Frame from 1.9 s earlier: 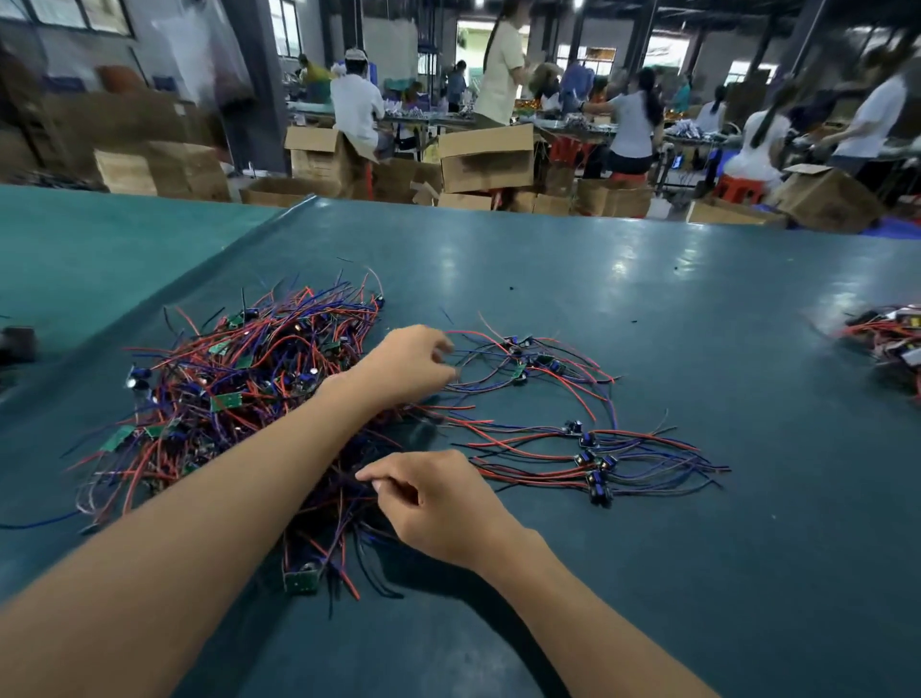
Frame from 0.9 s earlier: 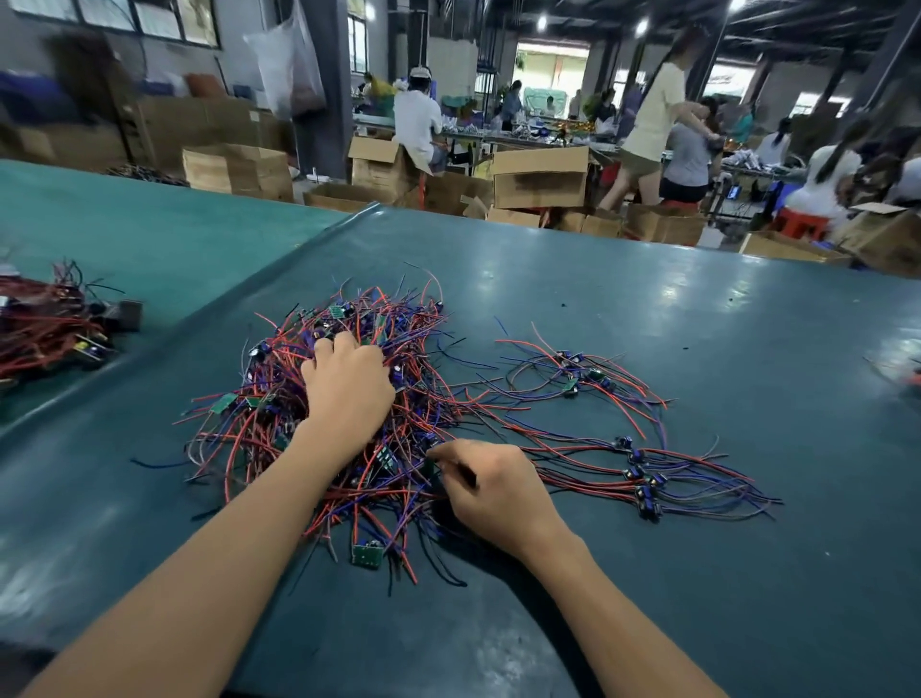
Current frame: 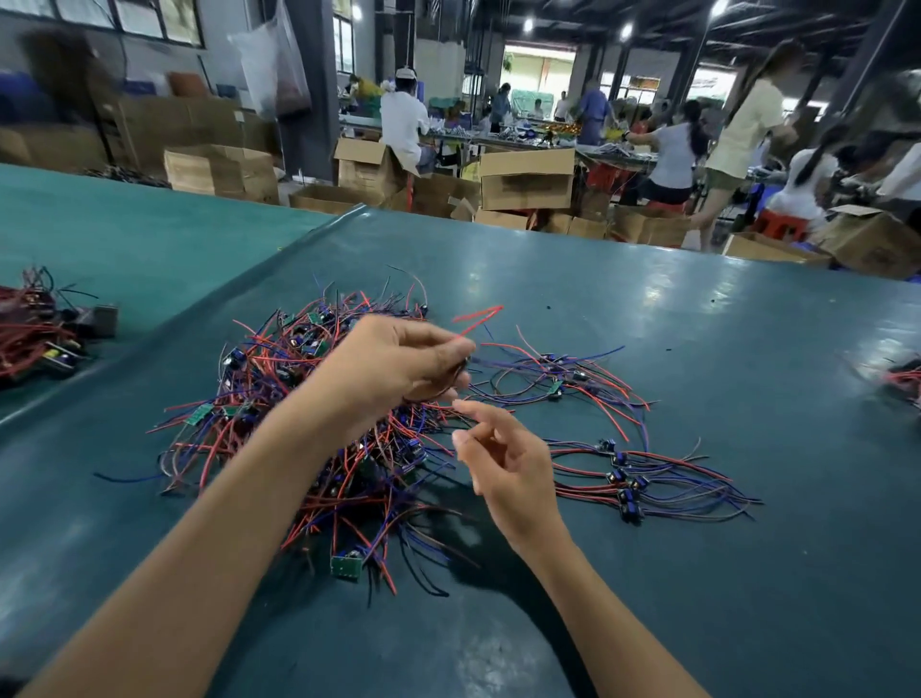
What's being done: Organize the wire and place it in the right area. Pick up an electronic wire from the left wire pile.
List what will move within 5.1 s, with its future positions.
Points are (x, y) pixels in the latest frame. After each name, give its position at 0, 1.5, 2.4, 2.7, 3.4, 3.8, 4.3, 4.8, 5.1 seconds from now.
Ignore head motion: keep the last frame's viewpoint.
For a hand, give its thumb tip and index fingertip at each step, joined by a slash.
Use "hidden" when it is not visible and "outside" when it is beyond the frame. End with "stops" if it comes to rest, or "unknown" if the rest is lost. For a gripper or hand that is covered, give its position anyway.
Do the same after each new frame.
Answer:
small circuit board with red, blue and black wires: (455, 368) (557, 391) (507, 404) (493, 421) (475, 457) (508, 405) (517, 378) (527, 386) (547, 389)
left hand: (466, 350)/(472, 355) (375, 280)/(472, 309) (516, 383)/(515, 397) (490, 369)/(487, 385) (451, 352)/(453, 348) (492, 345)/(502, 392) (516, 394)/(524, 411) (525, 405)/(527, 427) (544, 442)/(542, 461)
right hand: (458, 432)/(454, 403) (564, 379)/(527, 386) (506, 398)/(494, 416) (490, 412)/(486, 437) (465, 439)/(485, 472) (506, 388)/(485, 401) (541, 377)/(503, 383) (528, 387)/(495, 390) (550, 389)/(522, 389)

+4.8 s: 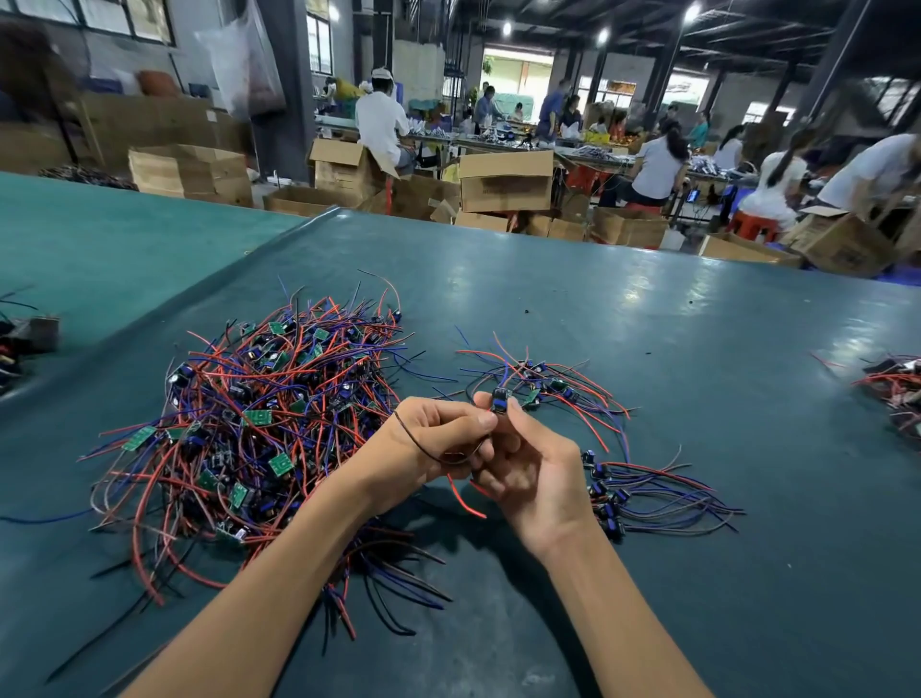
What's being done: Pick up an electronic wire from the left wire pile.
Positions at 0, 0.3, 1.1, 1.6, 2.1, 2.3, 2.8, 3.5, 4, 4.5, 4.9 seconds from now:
small circuit board with red, blue and black wires: (499, 402) (520, 404) (556, 396) (513, 411) (536, 396) (539, 396) (550, 384) (551, 389) (574, 363) (499, 383) (469, 397)
left hand: (497, 423)/(500, 446) (518, 462)/(517, 483) (551, 479)/(523, 505) (536, 467)/(514, 503) (551, 490)/(508, 521) (551, 478)/(499, 525) (541, 479)/(506, 527) (555, 513)/(519, 547) (507, 427)/(519, 501) (483, 390)/(496, 380) (468, 378)/(498, 395)
right hand: (500, 403)/(466, 407) (524, 404)/(494, 404) (557, 399)/(532, 392) (507, 406)/(487, 420) (525, 405)/(508, 417) (529, 401)/(513, 413) (537, 394)/(522, 407) (538, 396)/(527, 410) (568, 379)/(541, 376) (501, 399)/(474, 410) (474, 415)/(444, 427)

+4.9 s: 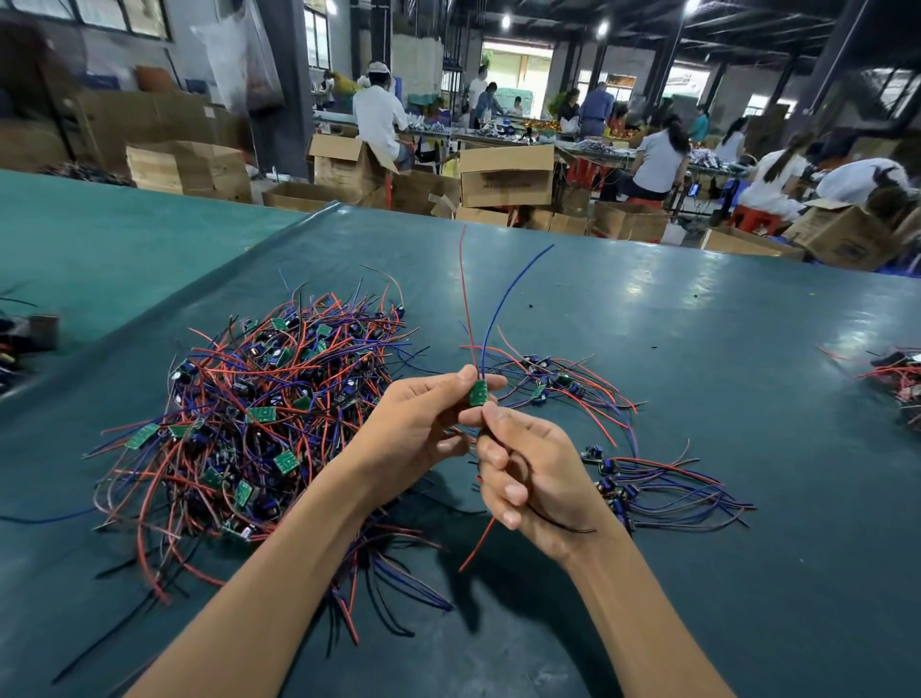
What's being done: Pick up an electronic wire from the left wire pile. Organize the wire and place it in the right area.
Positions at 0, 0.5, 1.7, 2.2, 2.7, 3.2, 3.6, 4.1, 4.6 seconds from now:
small circuit board with red, blue and black wires: (478, 391) (490, 392) (520, 413) (610, 486) (613, 484) hidden hidden hidden hidden
small circuit board with red, blue and black wires: hidden hidden hidden hidden hidden (395, 461) (426, 447) (499, 453) (464, 417)
left hand: (476, 372)/(506, 390) (488, 387)/(494, 388) (455, 379)/(446, 381) (513, 483)/(506, 483) (481, 393)/(467, 404) (410, 422)/(401, 410) (434, 381)/(422, 379) (504, 429)/(514, 434) (464, 368)/(488, 368)
right hand: (483, 409)/(453, 421) (483, 411)/(472, 425) (581, 436)/(566, 456) (692, 490)/(698, 485) (685, 450)/(685, 443) (398, 473)/(402, 464) (424, 448)/(423, 441) (467, 450)/(468, 449) (468, 413)/(469, 388)

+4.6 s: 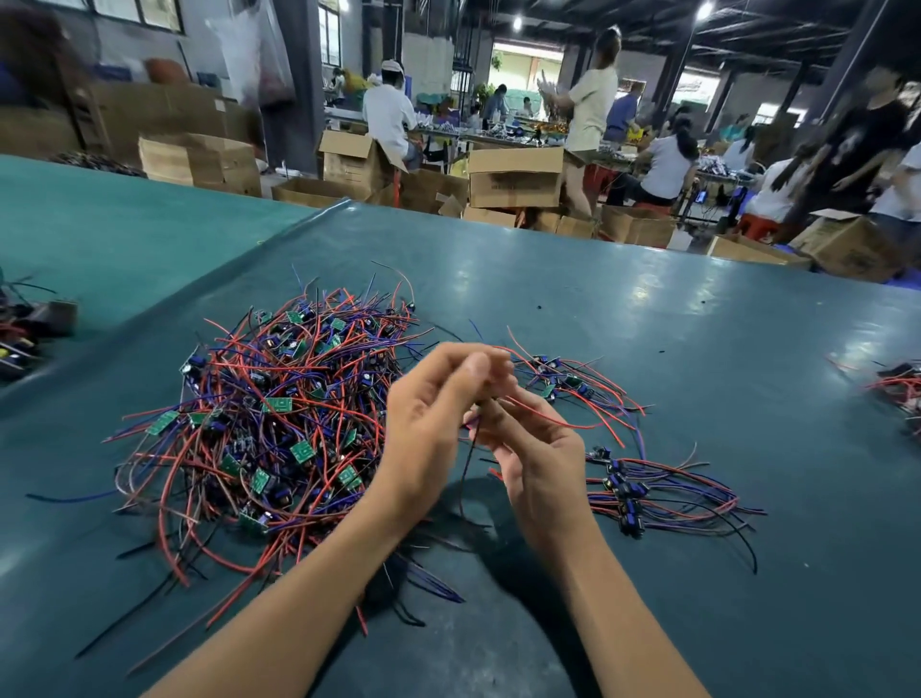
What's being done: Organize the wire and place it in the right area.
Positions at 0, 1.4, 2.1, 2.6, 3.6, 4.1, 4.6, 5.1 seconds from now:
small circuit board with red, blue and black wires: (479, 413) (494, 422) (487, 420) (497, 443) (472, 480) (481, 452) (504, 413) (484, 408)
left hand: (482, 364)/(505, 365) (495, 410)/(521, 402) (491, 393)/(508, 401) (515, 396)/(501, 417) (462, 360)/(464, 378) (426, 319)/(477, 373) (509, 395)/(499, 423) (489, 382)/(494, 403)
right hand: (482, 409)/(483, 385) (500, 423)/(484, 417) (493, 407)/(478, 422) (493, 420)/(499, 450) (474, 451)/(440, 471) (486, 426)/(452, 437) (515, 392)/(511, 368) (481, 410)/(457, 419)

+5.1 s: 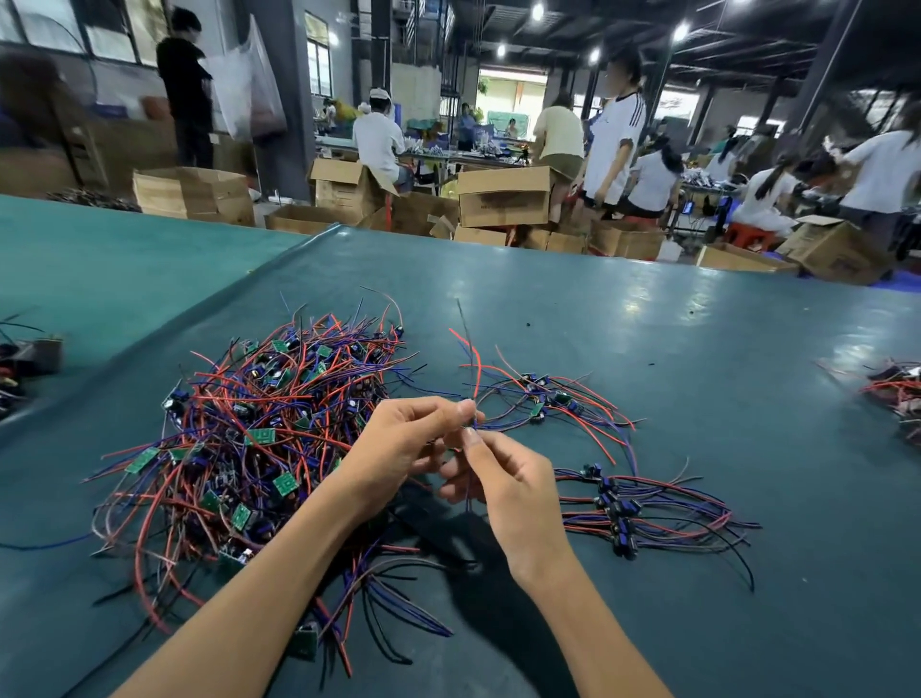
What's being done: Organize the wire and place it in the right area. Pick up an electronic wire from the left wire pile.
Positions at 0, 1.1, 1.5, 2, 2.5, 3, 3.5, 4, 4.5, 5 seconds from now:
small circuit board with red, blue and black wires: (469, 432) (408, 374) (409, 376) (415, 382) (481, 417) (463, 421) (469, 415) (486, 419) (621, 400) (618, 486)
left hand: (473, 406)/(479, 426) (409, 365)/(420, 379) (410, 364)/(422, 378) (415, 372)/(434, 383) (479, 417)/(503, 405) (457, 421)/(505, 408) (481, 425)/(491, 418) (473, 401)/(500, 419) (455, 382)/(490, 411) (459, 384)/(488, 408)
right hand: (466, 434)/(442, 444) (443, 474)/(430, 501) (450, 488)/(433, 498) (510, 408)/(486, 475) (493, 417)/(480, 444) (487, 426)/(471, 444) (481, 427)/(466, 439) (492, 413)/(489, 444) (635, 393)/(616, 409) (624, 471)/(638, 485)

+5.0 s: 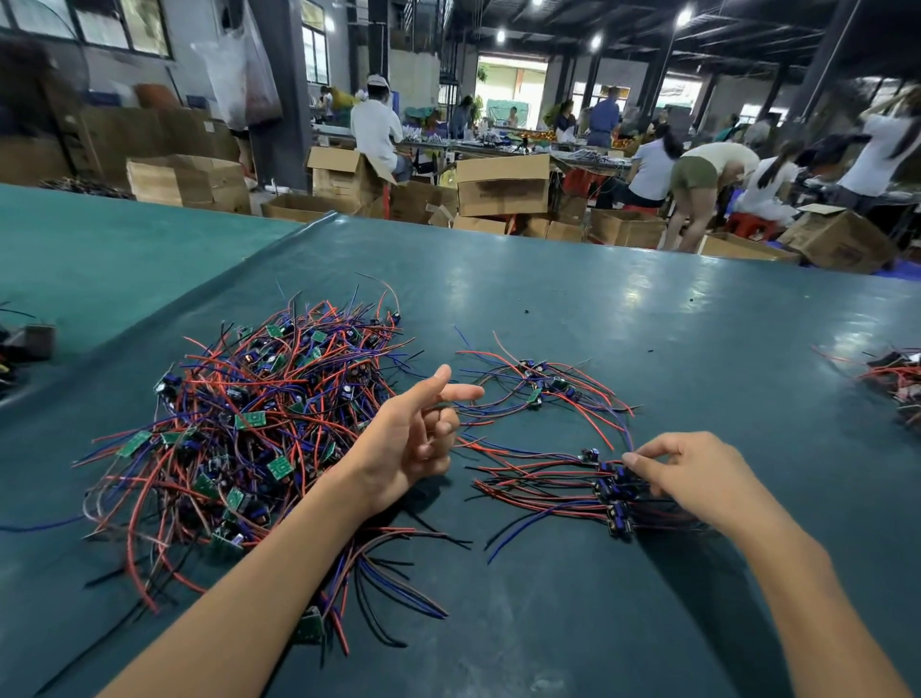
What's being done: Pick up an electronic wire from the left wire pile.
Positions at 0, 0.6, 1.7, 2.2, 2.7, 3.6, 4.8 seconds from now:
small circuit board with red, blue and black wires: hidden hidden (368, 478) (367, 479) (372, 484) (379, 480) (517, 398)
left hand: (453, 367)/(483, 392) (341, 388)/(328, 367) (338, 399)/(323, 390) (366, 373)/(345, 371) (380, 389)/(374, 361) (397, 344)/(375, 334) (468, 398)/(444, 406)
right hand: (620, 456)/(634, 470) (456, 417)/(447, 415) (378, 492)/(363, 478) (377, 497)/(359, 479) (381, 499)/(359, 482) (383, 498)/(365, 481) (528, 387)/(515, 375)

